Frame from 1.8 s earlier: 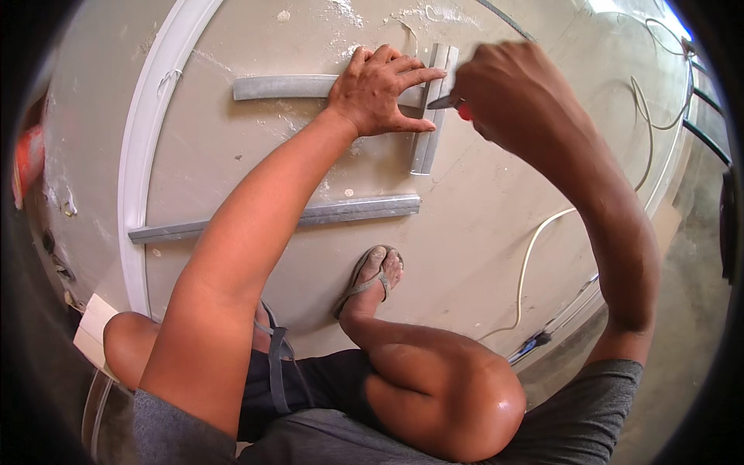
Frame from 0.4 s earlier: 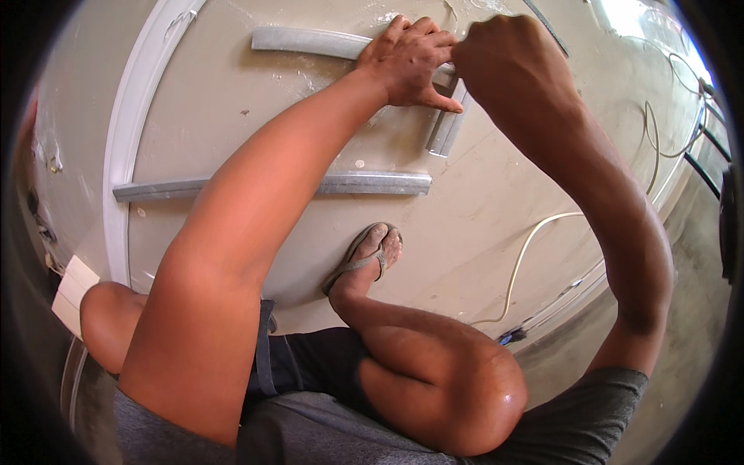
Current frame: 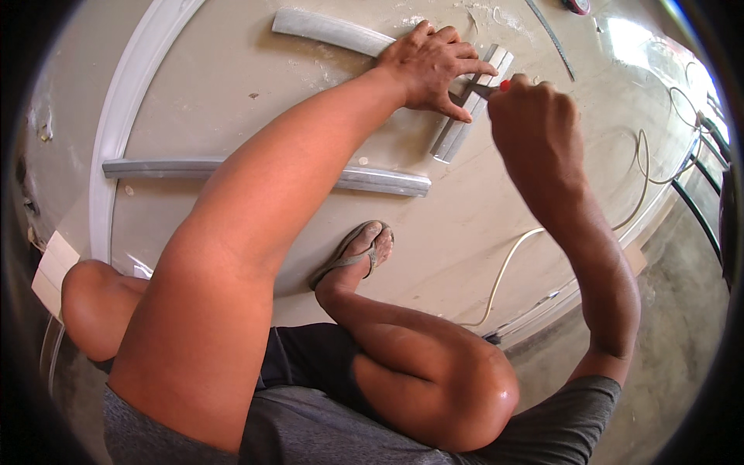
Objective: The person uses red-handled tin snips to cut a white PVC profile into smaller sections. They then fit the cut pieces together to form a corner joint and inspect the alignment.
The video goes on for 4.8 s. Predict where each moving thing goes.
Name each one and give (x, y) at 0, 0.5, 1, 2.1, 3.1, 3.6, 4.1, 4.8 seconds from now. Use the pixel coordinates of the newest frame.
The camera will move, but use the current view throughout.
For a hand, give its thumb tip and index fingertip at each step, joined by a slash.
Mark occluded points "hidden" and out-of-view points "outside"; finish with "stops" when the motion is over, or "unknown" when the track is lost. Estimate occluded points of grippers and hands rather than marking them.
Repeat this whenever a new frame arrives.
red-handled tin snips: (491, 91) (479, 93) (500, 114) (507, 241) (370, 302) (363, 314) (355, 313) (352, 310)
medium-length grey profile: (366, 41) (364, 40) (373, 45) (483, 120) (395, 97) (364, 111) (372, 124) (380, 132)
left hand: (468, 120)/(487, 70) (464, 120)/(479, 67) (467, 124)/(495, 63) (475, 202)/(537, 209) (450, 15)/(456, 47) (394, 42)/(411, 69) (407, 29)/(431, 67) (419, 42)/(437, 80)
right hand: (517, 114)/(514, 109) (513, 107)/(510, 106) (506, 140)/(518, 118) (482, 239)/(491, 218) (350, 322)/(341, 321) (345, 339)/(333, 331) (333, 335)/(332, 337) (330, 331)/(333, 336)

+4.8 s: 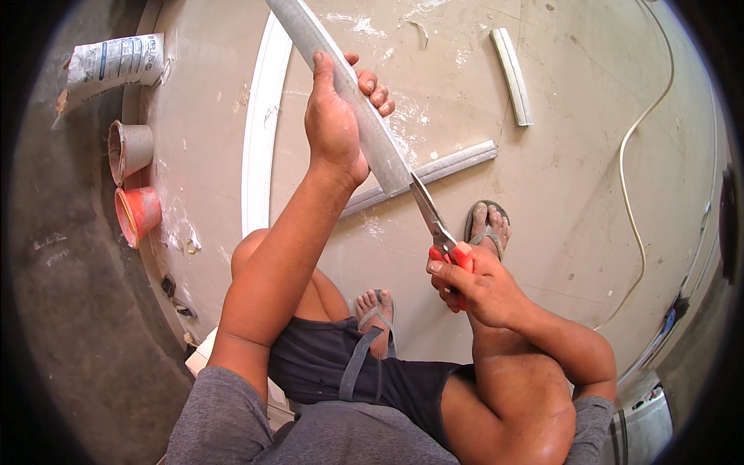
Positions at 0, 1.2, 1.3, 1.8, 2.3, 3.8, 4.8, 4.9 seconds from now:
medium-length grey profile: (352, 93) (356, 94) (356, 95) (353, 95) (357, 97) (366, 103) (370, 107) (371, 108)
left hand: (318, 55)/(357, 60) (313, 55)/(357, 70) (316, 56)/(356, 72) (307, 59)/(354, 73) (317, 61)/(359, 78) (320, 66)/(368, 81) (325, 71)/(372, 87) (329, 72)/(375, 89)

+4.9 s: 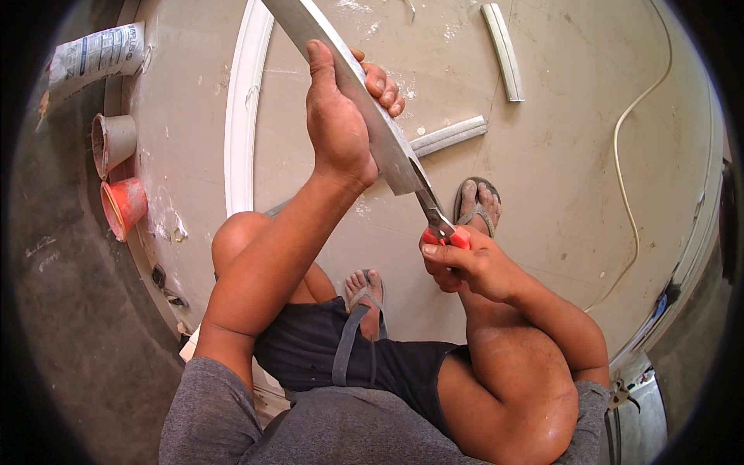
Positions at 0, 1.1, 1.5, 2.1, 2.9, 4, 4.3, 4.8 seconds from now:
red-handled tin snips: (438, 224) (437, 221) (432, 211) (426, 231) stops
medium-length grey profile: (353, 80) (352, 79) (353, 75) (294, 61) (318, 73) (314, 71) (314, 69) (325, 73)
left hand: (307, 43)/(358, 60) (299, 42)/(354, 58) (333, 21)/(346, 36) (281, 18)/(289, 40) (306, 26)/(313, 52) (303, 25)/(319, 38) (301, 24)/(317, 35) (313, 25)/(326, 37)
right hand: (424, 248)/(440, 261) (417, 242)/(443, 259) (415, 229)/(434, 248) (416, 259)/(412, 256) (413, 256)/(427, 276) (415, 261)/(429, 283) (411, 262)/(439, 280) (414, 261)/(440, 279)

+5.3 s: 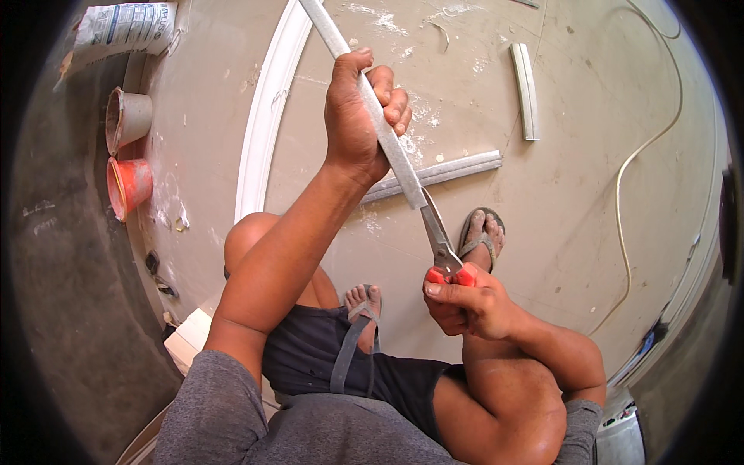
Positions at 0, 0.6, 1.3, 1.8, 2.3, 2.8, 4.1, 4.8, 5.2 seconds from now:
red-handled tin snips: (445, 259) (447, 260) (448, 259) (446, 259) (449, 267) (440, 265) (482, 248) stops
medium-length grey profile: (369, 99) (376, 107) (384, 112) (379, 109) (393, 116) (399, 115) (373, 112) (397, 115) (406, 125)
left hand: (363, 47)/(372, 67) (372, 55)/(376, 88) (379, 59)/(382, 92) (374, 57)/(379, 92) (391, 61)/(398, 76) (415, 69)/(421, 78) (360, 61)/(372, 88) (407, 71)/(403, 95) (422, 81)/(415, 105)
right hand: (429, 284)/(453, 300) (429, 284)/(453, 300) (429, 283)/(451, 299) (427, 283)/(450, 299) (429, 293)/(452, 305) (429, 290)/(439, 305) (438, 208)/(441, 192) (450, 224)/(449, 214) (461, 222)/(468, 223)

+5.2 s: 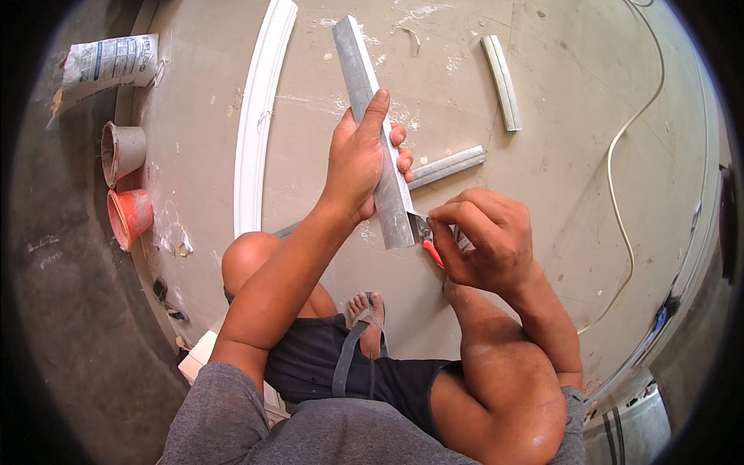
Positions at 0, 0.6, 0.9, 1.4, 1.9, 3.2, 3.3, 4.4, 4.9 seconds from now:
medium-length grey profile: (377, 134) (381, 133) (388, 140) (404, 169) (436, 245) (541, 203) (539, 208) (551, 240) (541, 237)
long grey profile: (424, 176) (424, 176) (424, 176) (424, 176) (424, 176) (459, 175) (456, 181) (470, 215) (488, 224)
left hand: (386, 89)/(384, 112) (391, 96)/(389, 118) (410, 106)/(402, 124) (434, 150)/(421, 158) (469, 207)/(469, 208) (480, 181)/(479, 161) (475, 189)/(479, 166) (484, 234)/(497, 194) (489, 258)/(519, 149)
right hand: (440, 222)/(445, 222) (426, 226)/(425, 215) (438, 232)/(431, 227) (426, 251)/(420, 249) (482, 204)/(461, 180) (540, 223)/(538, 216) (538, 228)/(534, 220) (547, 263)/(553, 251) (531, 260)/(540, 239)

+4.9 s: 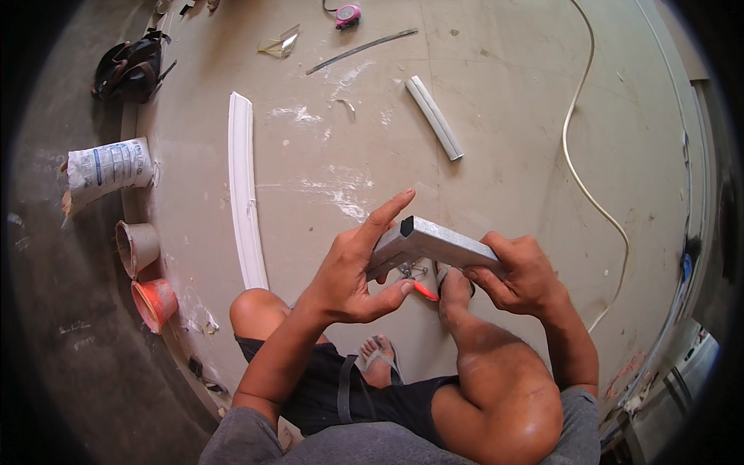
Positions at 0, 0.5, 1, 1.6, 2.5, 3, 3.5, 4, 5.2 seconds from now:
medium-length grey profile: (474, 251) (465, 249) (479, 258) (485, 272) (296, 81) hidden hidden hidden hidden
long grey profile: (378, 262) (392, 267) (405, 273) (419, 281) (132, 355) (143, 450) (134, 450) hidden (130, 409)
left hand: (407, 284)/(408, 191) (423, 276)/(405, 194) (447, 280)/(424, 226) (458, 283)/(435, 241) (125, 358)/(80, 281) unknown
right hand: (469, 274)/(475, 253) (464, 278)/(481, 257) (490, 279)/(493, 259) (501, 294)/(500, 275) (454, 81)/outside unknown

